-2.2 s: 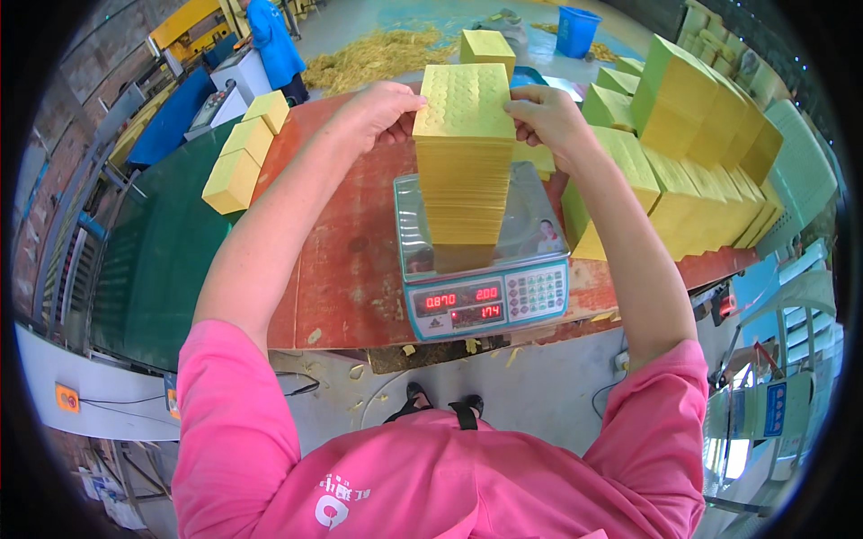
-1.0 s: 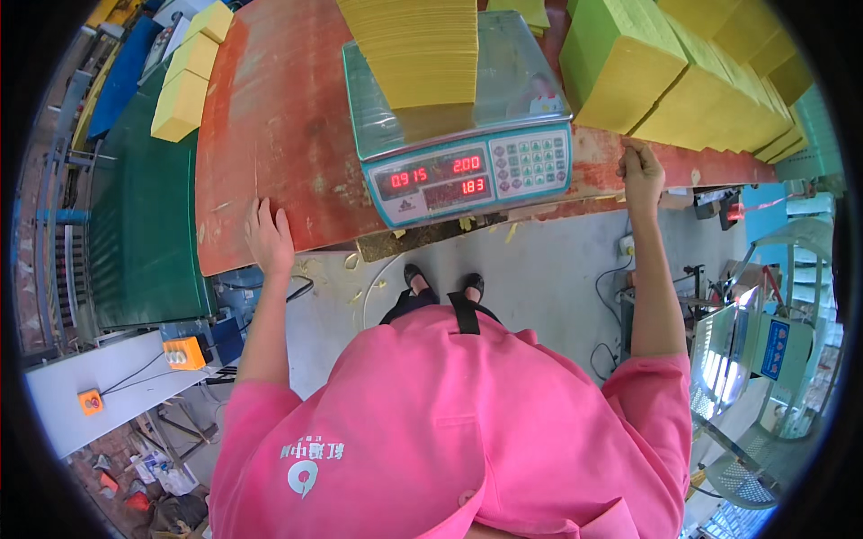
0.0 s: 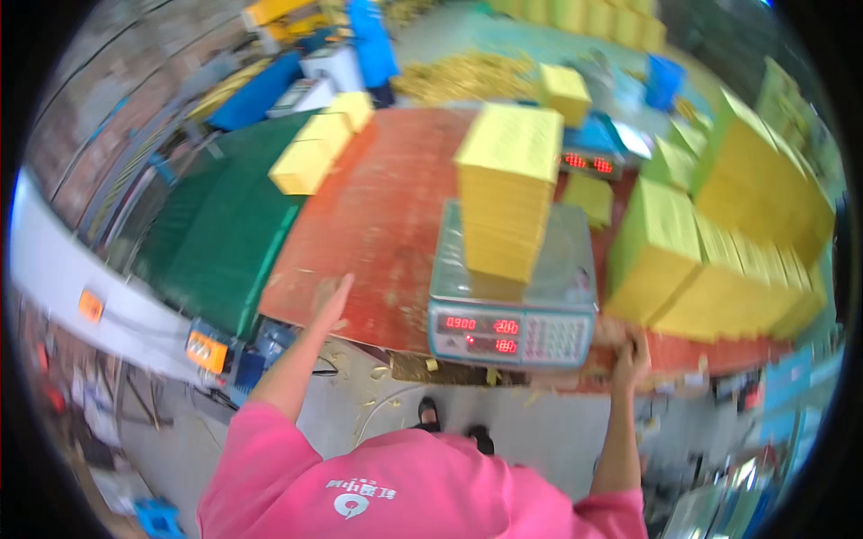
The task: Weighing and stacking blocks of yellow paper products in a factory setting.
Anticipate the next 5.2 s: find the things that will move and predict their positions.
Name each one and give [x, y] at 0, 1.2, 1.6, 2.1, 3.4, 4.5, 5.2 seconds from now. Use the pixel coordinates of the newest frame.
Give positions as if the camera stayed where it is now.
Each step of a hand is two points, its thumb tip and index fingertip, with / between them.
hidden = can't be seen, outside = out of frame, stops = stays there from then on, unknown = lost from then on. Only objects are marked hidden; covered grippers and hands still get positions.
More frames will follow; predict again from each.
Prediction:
tall yellow paper stack: [508, 191] [508, 191] [519, 187] [571, 211] [630, 266] [818, 247] [825, 256]
left hand: [352, 278]/[346, 273] [519, 135]/[520, 162] [516, 136]/[524, 169] [558, 161]/[562, 187] [587, 177]/[598, 191] [834, 217]/[823, 202] [831, 214]/[825, 205]
right hand: [631, 342]/[631, 333] [639, 348]/[636, 344] [637, 351]/[635, 346] [625, 350]/[621, 343] [630, 344]/[618, 353] [808, 280]/[803, 272] [807, 315]/[809, 308]

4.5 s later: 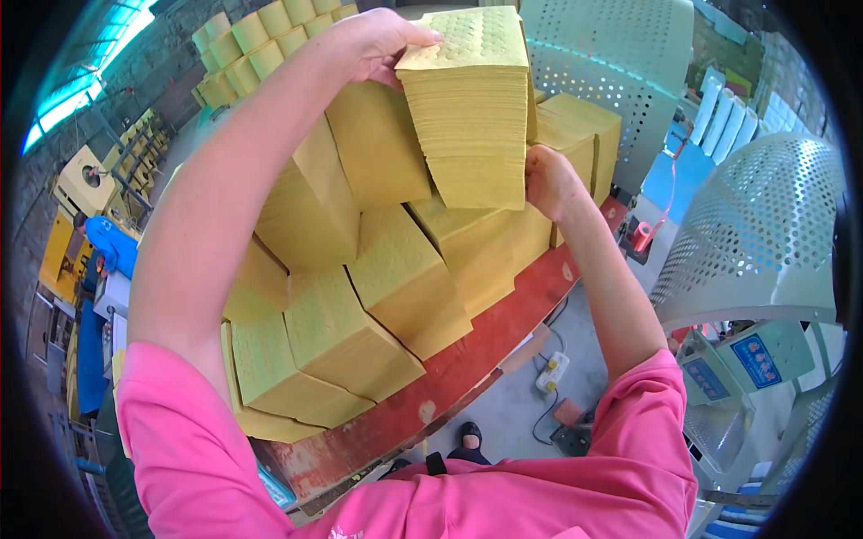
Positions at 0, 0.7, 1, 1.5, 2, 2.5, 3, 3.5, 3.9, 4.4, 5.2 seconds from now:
tall yellow paper stack: [469, 115] [487, 116] [480, 103] stops
yellow paper block: [134, 437] [134, 437] [134, 437] [134, 437] [134, 437] [134, 437] [134, 437] [136, 439] [145, 439] [156, 445] [195, 489]
yellow paper block: [127, 400] [127, 400] [127, 400] [127, 400] [127, 400] [127, 400] [127, 400] [126, 402] [132, 398] [142, 402] [164, 442]
left hand: [450, 39]/[432, 44] [446, 44]/[432, 44] [437, 183]/[426, 182] [251, 535]/[243, 526] outside outside [142, 491]/[143, 486] [117, 422]/[127, 418] [128, 411]/[136, 409] [138, 415]/[143, 408] [168, 457]/[172, 445]
right hand: [524, 151]/[506, 153] [551, 209]/[548, 195] [521, 303]/[509, 295] [324, 504]/[316, 509] outside outside [214, 507]/[206, 500] [211, 505]/[207, 499] [236, 520]/[241, 501] [222, 511]/[217, 504] [218, 516]/[205, 500]

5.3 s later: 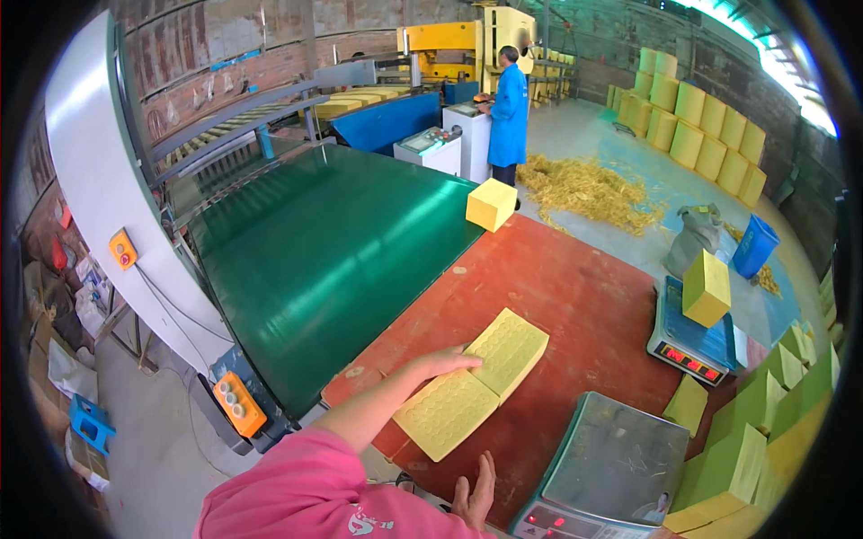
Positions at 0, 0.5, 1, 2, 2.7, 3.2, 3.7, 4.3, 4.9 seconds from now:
yellow paper block: [445, 411] [451, 417] [450, 430] [417, 477] [653, 460] [639, 459] stops
yellow paper block: [507, 350] [501, 361] [501, 361] [501, 361] [501, 361] [501, 361] [507, 362] [421, 446] [400, 462]
left hand: [483, 364]/[487, 352] [462, 395]/[442, 362] [464, 416]/[451, 385] [388, 444]/[401, 433] [649, 445]/[659, 433] [555, 434]/[536, 416] [517, 391]/[520, 338] [379, 466]/[377, 426] [360, 464]/[373, 450]
right hand: [463, 482]/[484, 458] [463, 486]/[478, 464] [473, 481]/[485, 463] [447, 512]/[432, 496] [696, 485]/[703, 464] [647, 465]/[662, 441] [652, 473]/[667, 447] [446, 453]/[462, 429] [416, 481]/[436, 460]

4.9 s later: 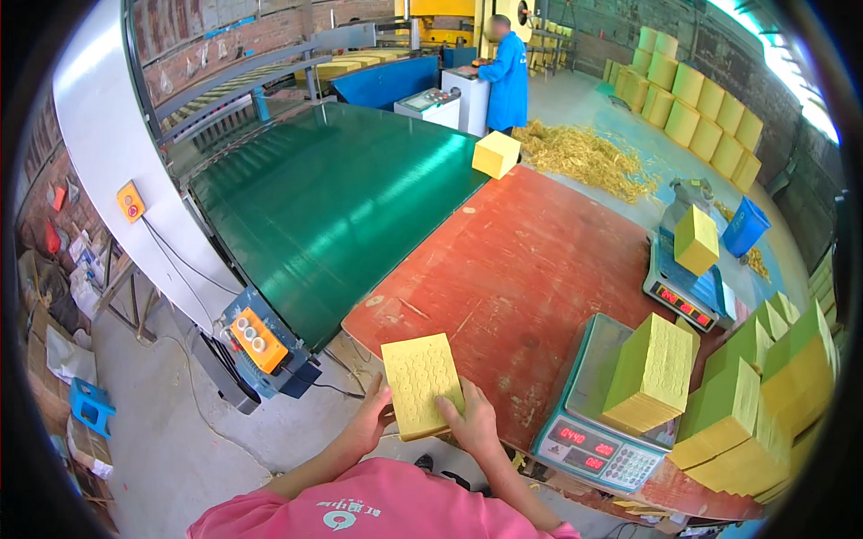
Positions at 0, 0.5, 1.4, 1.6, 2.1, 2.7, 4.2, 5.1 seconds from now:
yellow paper block: [650, 373] [650, 373] [650, 373] [650, 373] [650, 373] [632, 383] [629, 374] [629, 374]
yellow paper block: [422, 385] [414, 385] [701, 344] [696, 342] [690, 349] [677, 330] [680, 338] [680, 338]
left hand: [385, 387]/[394, 377] [397, 392]/[395, 368] [701, 305]/[681, 310] [697, 310]/[674, 312] [694, 313]/[670, 312] [646, 309]/[647, 319] [438, 353]/[430, 329] [461, 243]/[446, 229]
right hand: [442, 400]/[459, 379] [437, 402]/[457, 378] [719, 339]/[703, 330] [708, 344]/[694, 339] [699, 348]/[685, 345] [691, 350]/[675, 334] [663, 475]/[665, 471] [660, 487]/[664, 483]

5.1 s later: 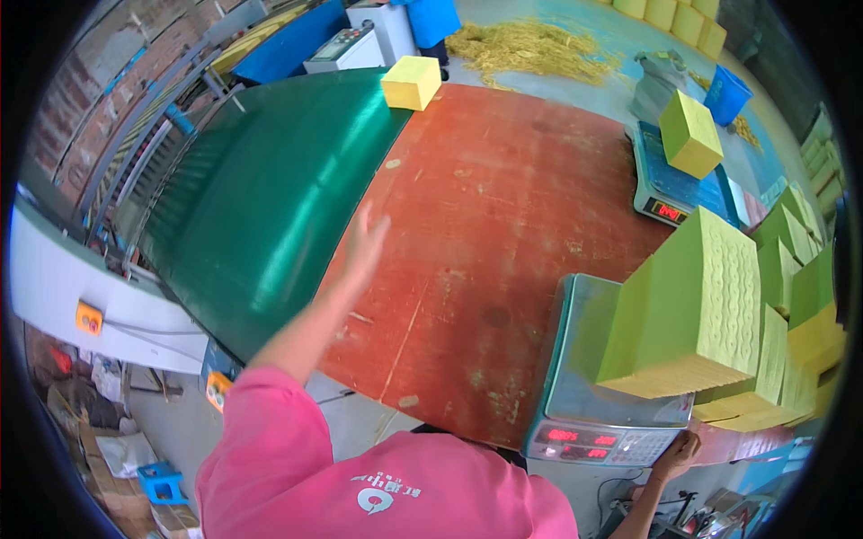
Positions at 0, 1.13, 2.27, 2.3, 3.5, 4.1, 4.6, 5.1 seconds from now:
yellow paper block: [411, 82] [454, 115] [531, 282] [531, 282] [526, 290] stops
thin bunch of yellow paper sheets: hidden hidden hidden hidden hidden [531, 276] [514, 336] [469, 381]
left hand: [388, 218]/[370, 202] [429, 109]/[430, 112] [507, 308]/[509, 290] [512, 306]/[513, 288] [522, 312]/[520, 303] [524, 313]/[522, 309] [488, 364]/[491, 362] [425, 384]/[434, 374]
right hand: [684, 439]/[688, 433] [668, 515]/[677, 513] [681, 445]/[691, 438] [681, 446]/[691, 438] [680, 446]/[692, 436] [681, 446]/[692, 437] [568, 462]/[559, 439] [496, 412]/[493, 390]

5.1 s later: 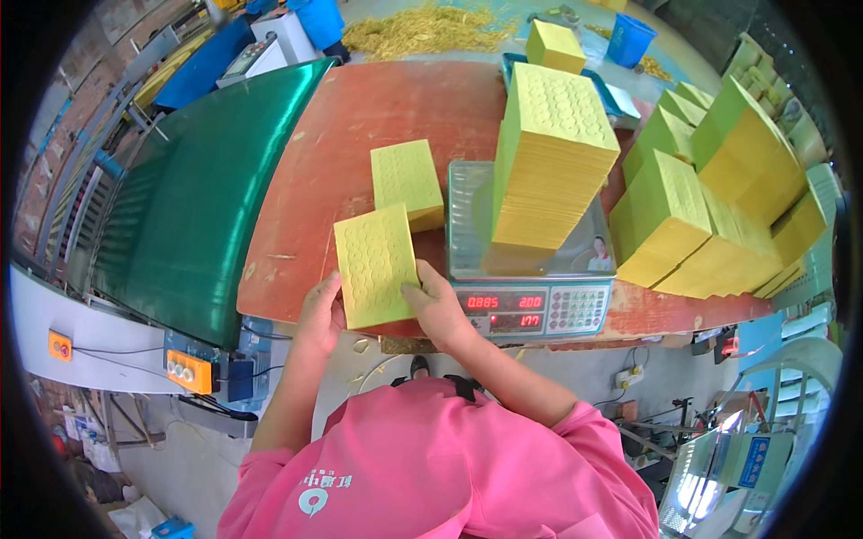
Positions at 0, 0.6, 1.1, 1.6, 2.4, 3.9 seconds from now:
thin bunch of yellow paper sheets: [376, 265] [564, 77] [604, 37] [629, 65] [565, 92] hidden
left hand: [340, 277]/[349, 273] [521, 59]/[514, 78] outside outside [521, 80]/[517, 92] [351, 321]/[354, 318]
right hand: [406, 286]/[398, 267] [607, 89]/[610, 76] [683, 78]/[693, 50] [680, 68]/[671, 58] [601, 100]/[599, 103] [651, 285]/[649, 269]

